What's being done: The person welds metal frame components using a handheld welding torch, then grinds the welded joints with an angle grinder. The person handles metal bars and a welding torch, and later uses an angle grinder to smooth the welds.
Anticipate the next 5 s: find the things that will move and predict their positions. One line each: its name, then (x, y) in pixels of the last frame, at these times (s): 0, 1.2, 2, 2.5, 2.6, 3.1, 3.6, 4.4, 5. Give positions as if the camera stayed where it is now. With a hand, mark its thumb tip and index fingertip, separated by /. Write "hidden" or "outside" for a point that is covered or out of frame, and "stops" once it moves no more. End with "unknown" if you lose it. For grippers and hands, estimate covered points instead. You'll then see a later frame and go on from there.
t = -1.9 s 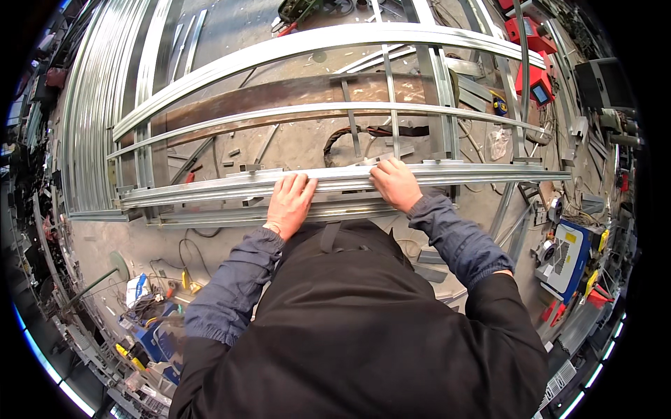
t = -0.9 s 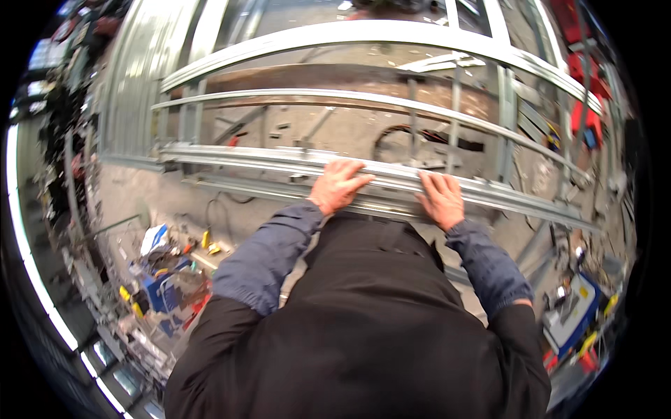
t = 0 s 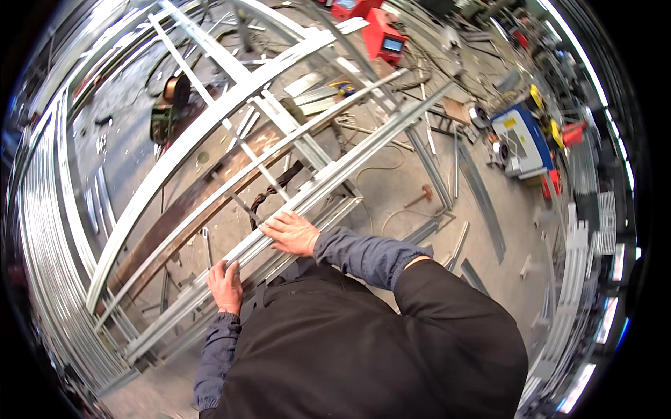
handheld welding torch with yellow grip: (342, 86) (342, 86) (288, 91) (278, 100) (280, 98) (291, 79) (314, 65) (340, 52) (334, 59)
left hand: (236, 275)/(235, 263) (241, 274)/(236, 251) (307, 221)/(292, 211) (311, 229)/(299, 223) (308, 225)/(296, 218) (300, 166)/(291, 157) (310, 87)/(299, 90) (330, 86)/(329, 87) (327, 89)/(320, 90)
right hand: (275, 246)/(263, 225) (379, 261)/(381, 255) (286, 104)/(289, 102) (276, 118)/(279, 115) (279, 115)/(282, 113) (289, 103)/(291, 97) (303, 98)/(308, 89) (317, 102)/(332, 88) (307, 116)/(324, 96)

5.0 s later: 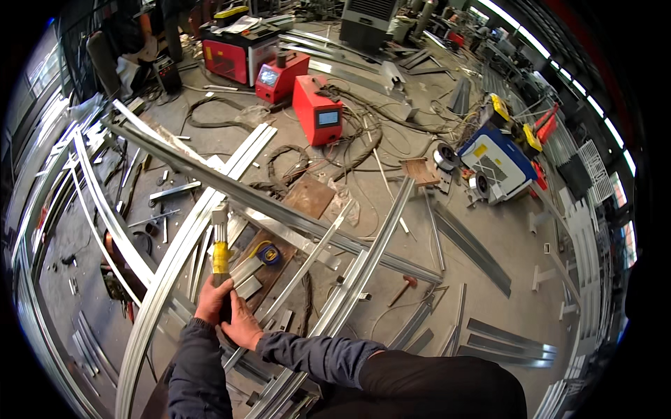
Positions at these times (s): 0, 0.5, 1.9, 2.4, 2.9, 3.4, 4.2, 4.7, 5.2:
handheld welding torch with yellow grip: (220, 251) (222, 262) (232, 288) (237, 291) (268, 303) (296, 334) (371, 381) outside hidden
left hand: (232, 280)/(228, 276) (229, 294)/(227, 283) (245, 307)/(242, 297) (244, 307)/(246, 300) (250, 334)/(253, 331) (252, 328)/(253, 325) outside outside outside
right hand: (223, 321)/(233, 286) (224, 318)/(240, 285) (283, 329)/(273, 325) (256, 333)/(252, 319) (276, 334)/(274, 328) (295, 361)/(293, 354) (334, 404)/(332, 406) outside outside

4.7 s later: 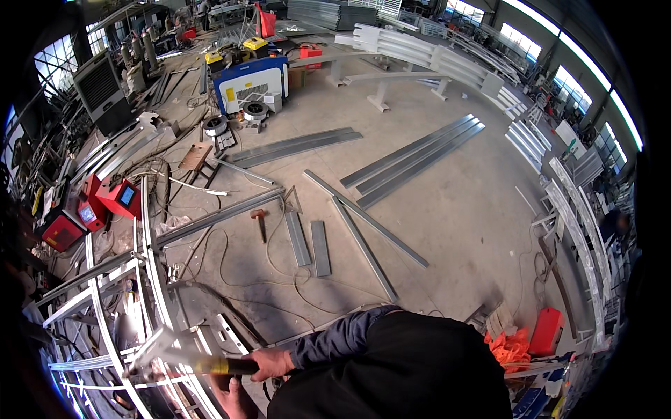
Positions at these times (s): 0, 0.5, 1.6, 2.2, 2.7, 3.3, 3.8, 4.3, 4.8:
handheld welding torch with yellow grip: (197, 361) outside hidden outside outside outside outside stops
left hand: (236, 378)/(224, 366) outside/(259, 415) outside outside stops
right hand: (254, 378)/(247, 368) outside unknown

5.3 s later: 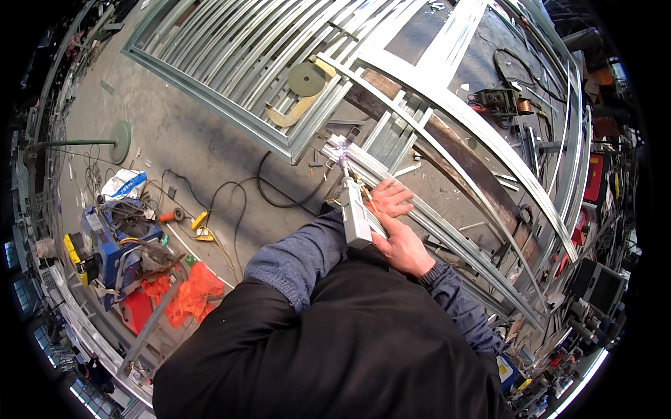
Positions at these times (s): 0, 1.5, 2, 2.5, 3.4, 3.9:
handheld welding torch with yellow grip: (356, 216) (360, 220) (389, 231) (415, 174) (411, 166) (412, 169)
right hand: (370, 236)/(372, 214) (374, 241)/(377, 218) (404, 249)/(398, 227) (424, 176)/(411, 193) (419, 162)/(410, 188) (419, 164)/(412, 190)

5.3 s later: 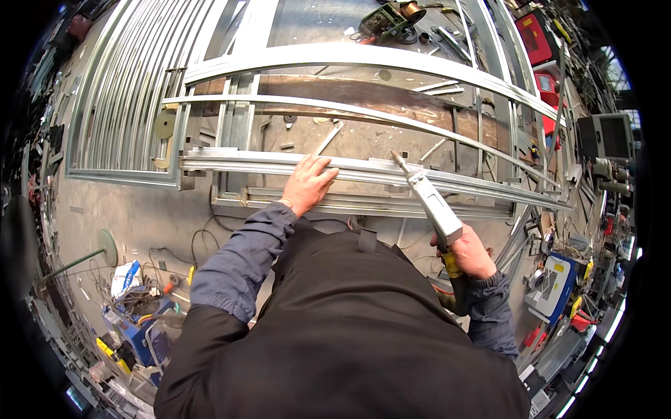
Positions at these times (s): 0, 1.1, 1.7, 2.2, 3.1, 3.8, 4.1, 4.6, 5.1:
handheld welding torch with yellow grip: (438, 213) (401, 226) (399, 229) (429, 233) (389, 227) stops
left hand: (329, 182)/(333, 172) (348, 183)/(351, 174) (348, 184)/(353, 174) (347, 182)/(352, 174) (348, 183)/(353, 174) (346, 184)/(350, 162) stops
right hand: (441, 234)/(430, 219) (416, 241)/(412, 222) (415, 247)/(413, 228) (444, 250)/(440, 231) (407, 246)/(406, 227) (401, 248)/(402, 227) stops

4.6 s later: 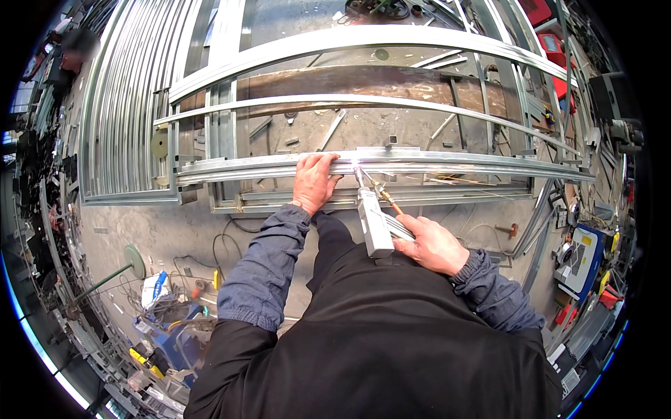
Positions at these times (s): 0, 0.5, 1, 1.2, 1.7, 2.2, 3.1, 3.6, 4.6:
handheld welding torch with yellow grip: (375, 223) (377, 224) (379, 226) (400, 222) (449, 141) (410, 123) (408, 126) (412, 128) (549, 209)
left hand: (337, 177)/(336, 155) (337, 177)/(336, 155) (336, 177)/(335, 155) (338, 177)/(337, 155) (336, 178)/(336, 155) (334, 181)/(334, 157) (332, 183)/(334, 157) (332, 183)/(332, 157) (472, 180)/(478, 158)
right hand: (395, 246)/(399, 222) (396, 246)/(400, 222) (398, 246)/(398, 225) (420, 243)/(410, 219) (463, 142)/(455, 156) (417, 116)/(422, 136) (413, 119)/(426, 138) (419, 120)/(426, 141) (555, 232)/(550, 232)

